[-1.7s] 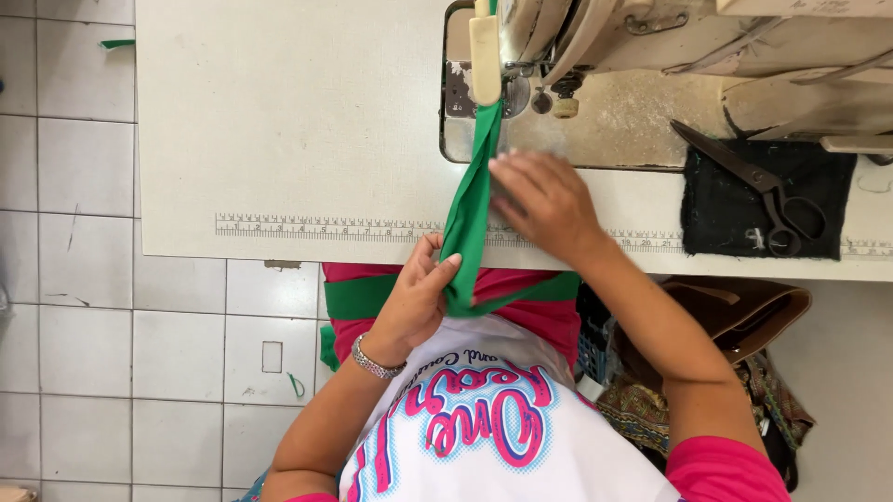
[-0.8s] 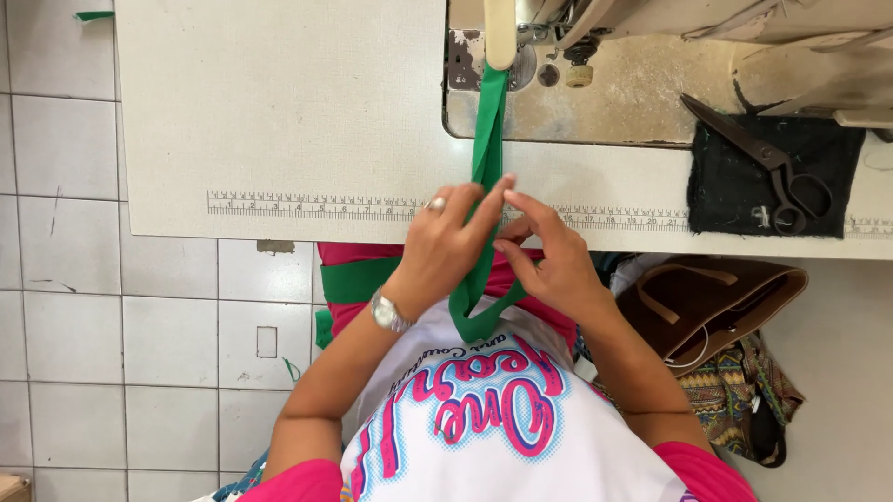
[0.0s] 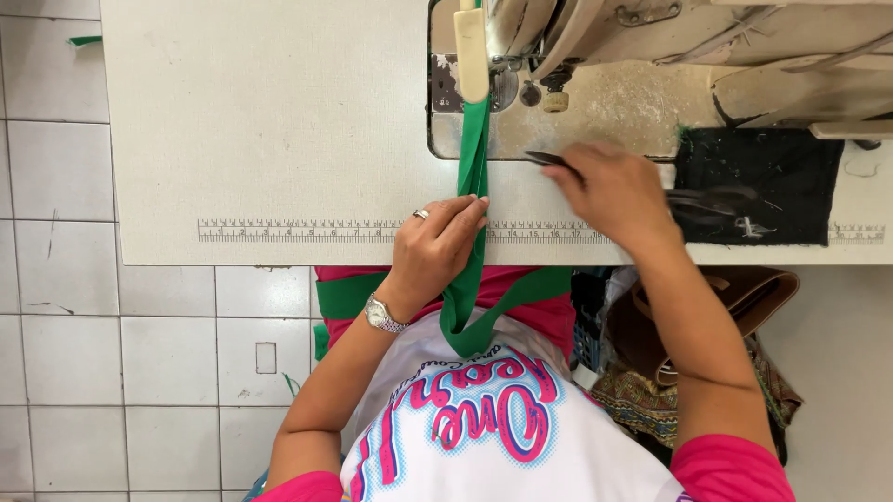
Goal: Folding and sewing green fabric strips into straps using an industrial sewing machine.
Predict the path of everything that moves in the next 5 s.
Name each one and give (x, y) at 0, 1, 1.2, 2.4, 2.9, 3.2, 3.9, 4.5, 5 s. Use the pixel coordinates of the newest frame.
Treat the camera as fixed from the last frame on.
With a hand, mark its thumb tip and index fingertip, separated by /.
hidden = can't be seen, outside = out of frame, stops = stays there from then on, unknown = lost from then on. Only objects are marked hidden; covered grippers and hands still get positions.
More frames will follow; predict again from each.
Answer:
green fabric strip: (473, 209) (472, 236) (475, 228) (475, 212) (473, 214) (473, 212) (481, 238) (478, 211) (484, 190)
black metal scissors: (656, 192) (777, 180) (762, 170) stops
left hand: (482, 219)/(488, 204) (289, 356)/(258, 332) (460, 302)/(455, 282) (461, 289)/(463, 276) (460, 287)/(468, 273) (460, 281)/(477, 262) (483, 193)/(497, 177) (475, 155)/(491, 142) (444, 101)/(467, 81)
right hand: (550, 168)/(562, 165) (700, 127)/(706, 109) (612, 174)/(612, 165) (471, 259)/(473, 253) (474, 258)/(476, 254) (477, 258)/(477, 256) (487, 248)/(486, 249) (480, 183)/(481, 188) (495, 117)/(488, 129)

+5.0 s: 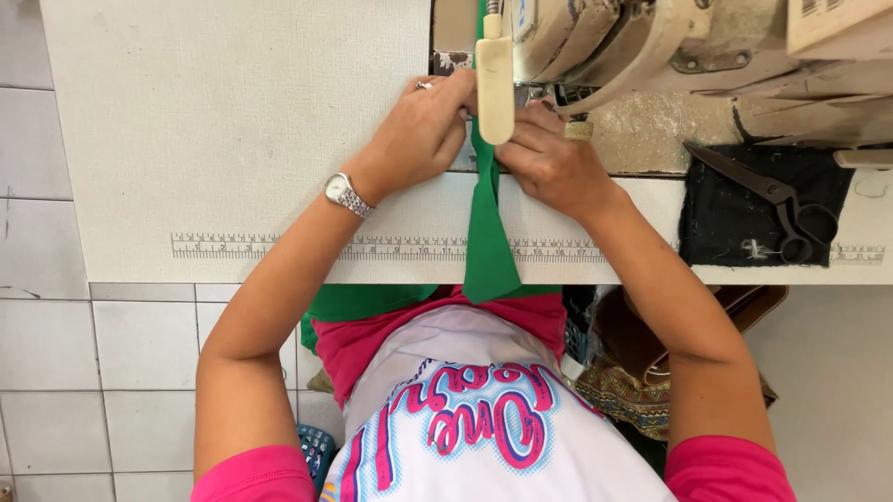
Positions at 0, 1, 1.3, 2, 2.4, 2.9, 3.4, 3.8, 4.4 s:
green fabric strip: (486, 202) (443, 260) (451, 271) (481, 260) (483, 255) (489, 254) (486, 223) (486, 199) (488, 196)
left hand: (450, 120)/(477, 100) (431, 305)/(416, 287) (440, 317)/(428, 289) (468, 232)/(485, 225) (482, 237)/(495, 226) (484, 234)/(494, 226) (479, 181)/(495, 171) (469, 134)/(485, 120) (531, 284)/(500, 257)
right hand: (506, 139)/(498, 151) (483, 179)/(488, 159) (465, 274)/(456, 264) (488, 272)/(481, 263) (489, 269)/(483, 263) (494, 268)/(490, 264) (494, 205)/(500, 211) (503, 147)/(492, 153) (503, 148)/(502, 144)

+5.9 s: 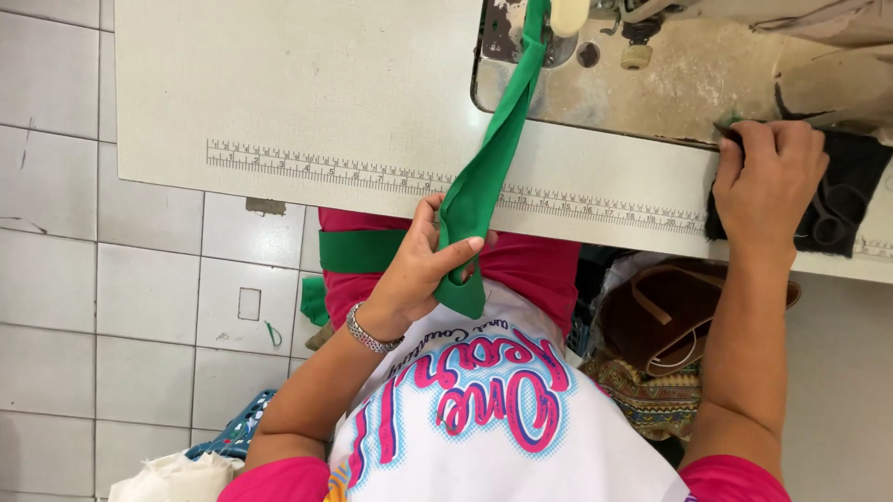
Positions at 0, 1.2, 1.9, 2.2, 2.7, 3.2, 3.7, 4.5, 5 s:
green fabric strip: (486, 174) (487, 180) (491, 196) (496, 191) (520, 162) (526, 150) (522, 144) (525, 140) (525, 136)
black metal scissors: (813, 188) (640, 231) (834, 167) stops
left hand: (480, 240)/(459, 203) (488, 252)/(466, 205) (478, 285)/(480, 239) (485, 291)/(488, 250) (499, 188)/(523, 174) (509, 187)/(527, 170) (512, 185)/(538, 173) (527, 182)/(538, 178) (528, 184)/(539, 178)
right hand: (733, 135)/(739, 133) (533, 223)/(528, 222) (558, 218)/(554, 207) (509, 231)/(500, 224) (510, 227)/(502, 226) (523, 217)/(512, 223) stops

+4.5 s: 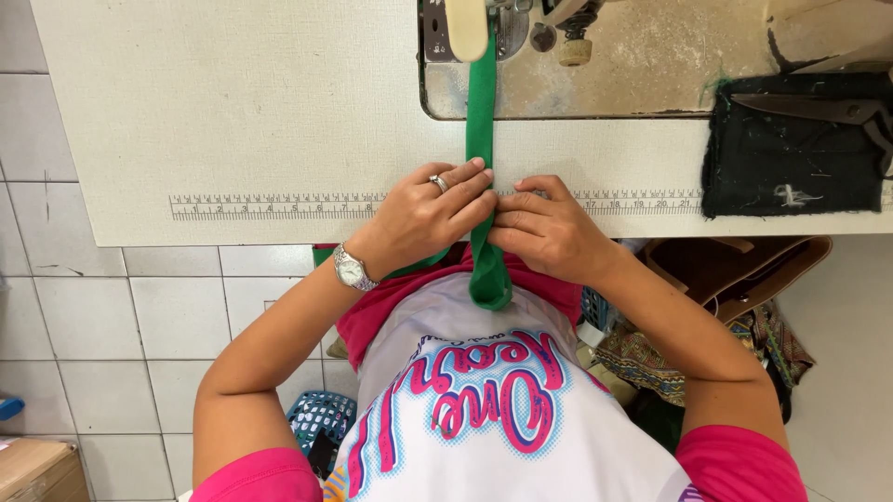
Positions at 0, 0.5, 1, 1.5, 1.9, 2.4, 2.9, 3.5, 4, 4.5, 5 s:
green fabric strip: (480, 153) (481, 148) (479, 146) (480, 151) (481, 145) (482, 144) (481, 135) (486, 136) (486, 120) (467, 159) (466, 174)
left hand: (487, 200)/(500, 193) (489, 202)/(501, 192) (477, 193)/(491, 184) (476, 96)/(485, 83) (479, 105)/(487, 92) (474, 108)/(475, 94) (485, 78)/(482, 54) (472, 97)/(495, 72) (504, 205)/(501, 150) (441, 232)/(434, 196) (452, 207)/(422, 181)
right hand: (492, 232)/(488, 238) (493, 234)/(488, 237) (514, 195)/(488, 185) (508, 189)/(490, 186) (505, 177)/(489, 174) (508, 135)/(490, 129) (519, 93)/(490, 92) (526, 97)/(493, 64) (551, 88)/(512, 55) (559, 95)/(529, 83) (530, 128)/(509, 125)

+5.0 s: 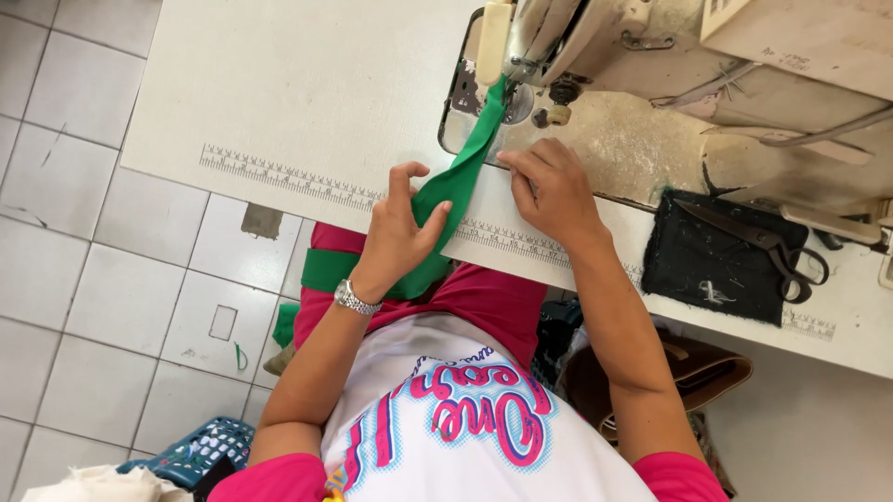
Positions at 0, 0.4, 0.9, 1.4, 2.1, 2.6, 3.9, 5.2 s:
green fabric strip: (458, 181) (455, 184) (455, 183) (454, 186) (452, 186) (450, 186) (448, 180) (461, 213)
left hand: (440, 206)/(423, 175) (437, 205)/(420, 177) (437, 205)/(421, 178) (434, 203)/(418, 176) (433, 203)/(415, 176) (431, 203)/(414, 174) (435, 217)/(418, 176) (435, 271)/(433, 235)
right hand: (515, 166)/(500, 159) (515, 170)/(499, 164) (513, 171)/(499, 167) (513, 170)/(497, 165) (511, 170)/(495, 165) (510, 170)/(493, 166) (507, 171)/(487, 166) (468, 225)/(459, 214)

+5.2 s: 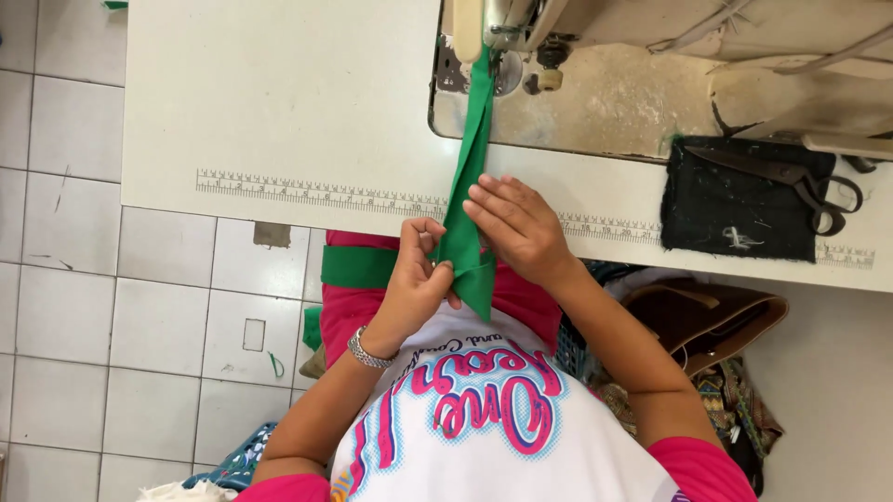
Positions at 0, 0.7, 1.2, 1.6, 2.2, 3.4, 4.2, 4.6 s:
green fabric strip: (465, 202) (476, 153) (475, 146) (474, 148) (476, 141) (461, 131) (452, 196) (450, 196)
left hand: (448, 264)/(440, 229) (467, 216)/(470, 203) (471, 223)/(472, 207) (467, 197)/(469, 185) (475, 118)/(492, 99) (453, 156)/(445, 139) (442, 253)/(440, 220) (447, 253)/(419, 207)
right hand: (473, 214)/(462, 205) (471, 219)/(470, 219) (471, 218)/(474, 219) (471, 214)/(470, 214) (473, 184)/(469, 188) (482, 120)/(479, 110) (471, 195)/(465, 171) (457, 259)/(440, 248)

